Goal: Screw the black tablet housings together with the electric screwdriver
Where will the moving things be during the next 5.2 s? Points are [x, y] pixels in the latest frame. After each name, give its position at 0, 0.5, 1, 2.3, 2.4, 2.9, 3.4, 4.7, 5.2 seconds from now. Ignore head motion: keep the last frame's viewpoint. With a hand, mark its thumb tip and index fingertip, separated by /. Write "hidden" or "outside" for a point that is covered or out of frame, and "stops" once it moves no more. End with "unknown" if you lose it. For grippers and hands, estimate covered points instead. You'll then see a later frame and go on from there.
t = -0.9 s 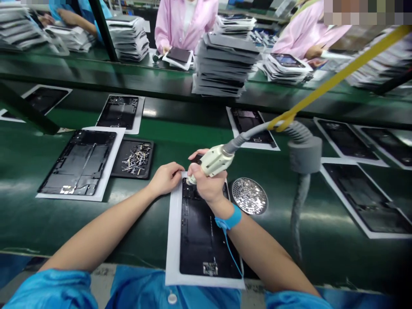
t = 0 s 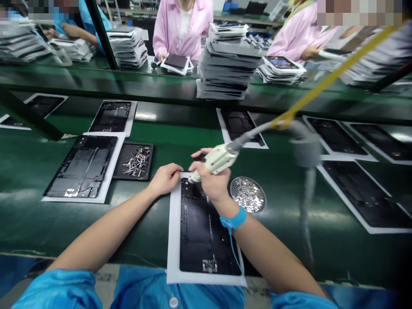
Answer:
white electric screwdriver: [218, 160] [299, 173] [286, 166] [243, 203] [241, 203] [281, 187] [288, 180] [282, 175] [284, 174]
black tablet housing on white sheet: [206, 226] [207, 221] [206, 185] [205, 184] [205, 184] [214, 187] [191, 145] [162, 112] [162, 112]
black tablet housing on white sheet: [240, 126] [240, 126] [240, 126] [240, 126] [240, 126] [240, 126] [240, 126] [205, 125] [203, 218]
left hand: [177, 172]/[183, 174] [200, 173]/[194, 175] [199, 149]/[196, 153] [199, 150]/[197, 153] [199, 149]/[197, 151] [179, 182]/[167, 182] [157, 134]/[156, 138] [200, 145]/[200, 148] [201, 276]/[202, 275]
right hand: [197, 163]/[205, 152] [266, 168]/[277, 161] [257, 162]/[266, 157] [214, 205]/[215, 191] [213, 206]/[216, 191] [248, 186]/[251, 176] [257, 174]/[264, 169] [256, 171]/[261, 165] [257, 171]/[260, 165]

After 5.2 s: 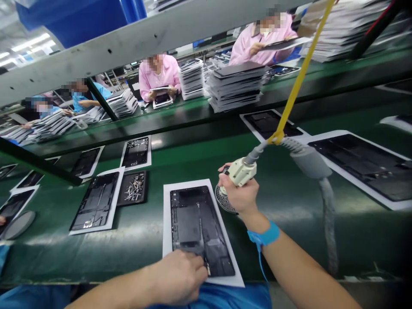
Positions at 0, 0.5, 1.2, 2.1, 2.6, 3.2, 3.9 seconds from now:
black tablet housing on white sheet: [198, 230] [203, 239] stops
left hand: [200, 289]/[202, 289] [149, 206]/[153, 209] [134, 197]/[138, 197] [131, 184]/[132, 183] [170, 198]/[174, 198] [175, 208]/[176, 200] [174, 195]/[179, 196]

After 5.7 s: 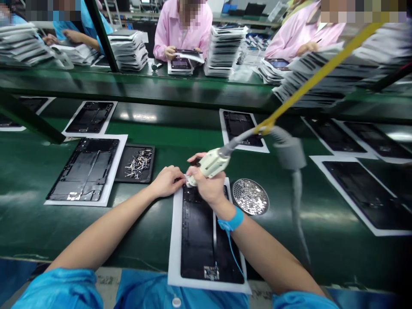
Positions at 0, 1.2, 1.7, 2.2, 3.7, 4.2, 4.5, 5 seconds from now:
white electric screwdriver: [211, 164] [288, 167] [287, 167] [298, 175] hidden [281, 181] stops
black tablet housing on white sheet: [209, 232] [205, 188] [206, 188] [206, 188] [198, 174] [155, 116] stops
black tablet housing on white sheet: [243, 129] [243, 129] [243, 129] [243, 129] [243, 129] [243, 129] [226, 118] [224, 122]
left hand: [185, 179]/[184, 183] [202, 152]/[198, 155] [202, 153]/[198, 155] [203, 153]/[199, 156] [165, 161]/[165, 161] [148, 119]/[146, 117] [194, 143]/[196, 141] [196, 145]/[197, 147]
right hand: [189, 169]/[196, 159] [259, 163]/[269, 158] [258, 163]/[268, 158] [261, 170]/[269, 165] unknown

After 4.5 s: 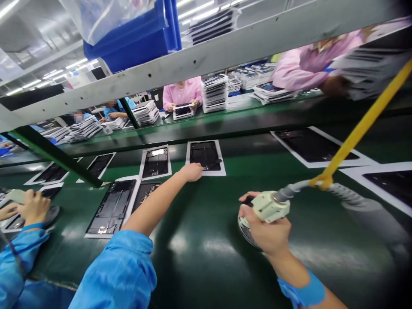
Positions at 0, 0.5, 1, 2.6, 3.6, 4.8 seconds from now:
white electric screwdriver: [268, 208] [271, 206] [282, 200] [278, 199] [277, 203] [284, 206]
black tablet housing on white sheet: [205, 156] [203, 160] [214, 269] stops
left hand: [199, 175]/[202, 173] [199, 177]/[202, 178] outside [145, 203]/[149, 204] [185, 224]/[188, 220] [191, 211]/[191, 214]
right hand: [240, 203]/[246, 198] [243, 202]/[249, 196] [252, 197]/[259, 191] [249, 197]/[255, 194] [248, 199]/[254, 194] [256, 200]/[262, 193]

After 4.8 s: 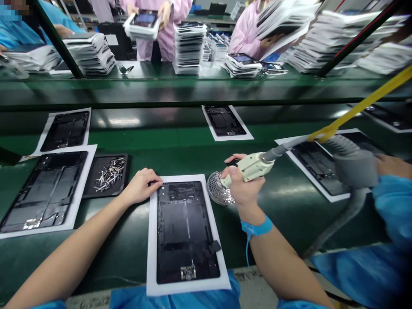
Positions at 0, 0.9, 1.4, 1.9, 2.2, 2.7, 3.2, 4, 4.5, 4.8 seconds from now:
white electric screwdriver: [251, 168] [191, 167] [170, 168] [185, 163] [255, 164] [248, 157] [247, 155] [214, 197] [206, 209] [226, 189]
black tablet housing on white sheet: [185, 230] [185, 230] [185, 230] [185, 230] [184, 230] [181, 189] stops
left hand: [161, 183]/[161, 185] [162, 182]/[163, 186] [162, 181]/[160, 187] [161, 181]/[162, 185] [178, 182]/[176, 175] [178, 154]/[178, 156] [179, 154]/[179, 157] [181, 155]/[180, 157] [179, 151]/[180, 154] [163, 174]/[153, 176]
right hand: [228, 165]/[233, 158] [172, 169]/[176, 159] [151, 173]/[157, 162] [167, 165]/[171, 154] [234, 160]/[238, 153] [227, 154]/[233, 148] [226, 153]/[232, 147] [197, 206]/[193, 188] [184, 218]/[184, 197] [205, 197]/[200, 182]

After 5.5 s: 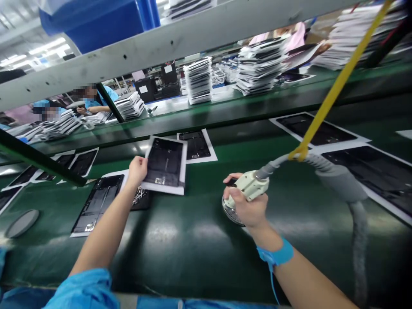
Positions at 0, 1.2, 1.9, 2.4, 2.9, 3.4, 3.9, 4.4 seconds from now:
white electric screwdriver: [250, 186] [257, 181] stops
black tablet housing on white sheet: [165, 162] [140, 156] stops
black tablet housing on white sheet: [195, 144] [191, 190] [204, 248] stops
left hand: [145, 160]/[145, 163] [189, 220]/[194, 220] [139, 196]/[141, 199] [132, 204]/[132, 209] [125, 196]/[128, 195] [171, 204]/[172, 208] [176, 210]/[175, 210] [177, 194]/[178, 197]
right hand: [228, 186]/[231, 179] [234, 181]/[237, 174] [232, 181]/[236, 176] [233, 181]/[236, 176] [233, 180]/[236, 176] [233, 180]/[237, 176] [232, 181]/[236, 176] [234, 180]/[239, 173]

